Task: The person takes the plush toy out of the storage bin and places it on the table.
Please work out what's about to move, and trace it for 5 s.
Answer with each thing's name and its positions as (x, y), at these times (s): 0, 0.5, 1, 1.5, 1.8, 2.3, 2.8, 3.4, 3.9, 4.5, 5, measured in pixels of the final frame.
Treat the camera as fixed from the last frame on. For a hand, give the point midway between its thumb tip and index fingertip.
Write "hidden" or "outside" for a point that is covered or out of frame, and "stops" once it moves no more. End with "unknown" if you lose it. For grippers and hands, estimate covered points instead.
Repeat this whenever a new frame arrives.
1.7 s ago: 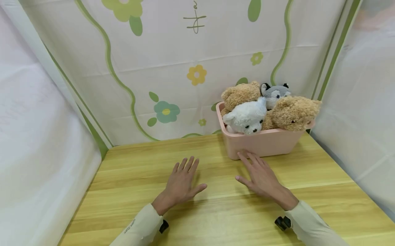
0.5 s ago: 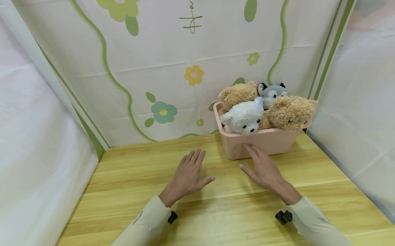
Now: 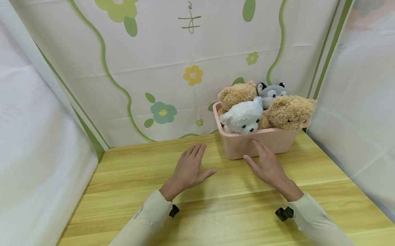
left hand: (211, 158) (215, 151) (218, 142) (223, 136) (225, 132) (227, 127) (232, 122) (238, 116) (244, 112) (248, 110) (250, 110)
right hand: (249, 149) (252, 145) (256, 141) (258, 138) (261, 138) (263, 137) (263, 135) (263, 133) stops

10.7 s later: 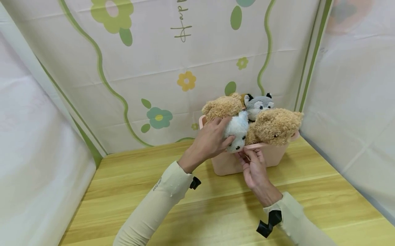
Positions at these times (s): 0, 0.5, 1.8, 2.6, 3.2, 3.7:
white plush bear: (235, 134) (235, 134) (235, 134) (228, 129) (225, 118) (207, 98)
left hand: (234, 128) (234, 128) (236, 129) (228, 116) (225, 97) (191, 68)

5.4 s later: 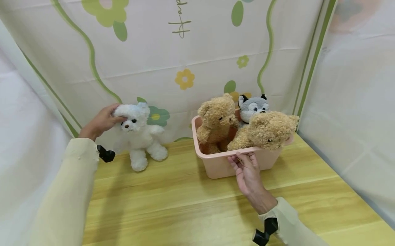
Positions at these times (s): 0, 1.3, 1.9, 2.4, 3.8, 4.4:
white plush bear: (138, 135) (133, 137) (134, 138) (133, 139) stops
left hand: (126, 113) (118, 118) (118, 118) (117, 118) (112, 119) (110, 118)

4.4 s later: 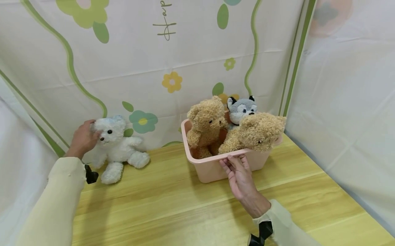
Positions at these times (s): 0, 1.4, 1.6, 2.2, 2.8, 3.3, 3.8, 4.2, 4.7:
left hand: (93, 125) (109, 110) (118, 105) (141, 93) (166, 91) (187, 94) (202, 96) (208, 101) (212, 106)

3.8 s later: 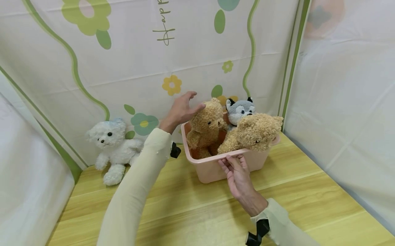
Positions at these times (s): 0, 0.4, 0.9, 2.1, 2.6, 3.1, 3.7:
tan teddy bear: (206, 128) (206, 128) (206, 129) (206, 129) (206, 127) (202, 120) (199, 116)
left hand: (200, 98) (207, 103) (211, 107) (211, 110) (210, 107) (203, 95) (194, 88)

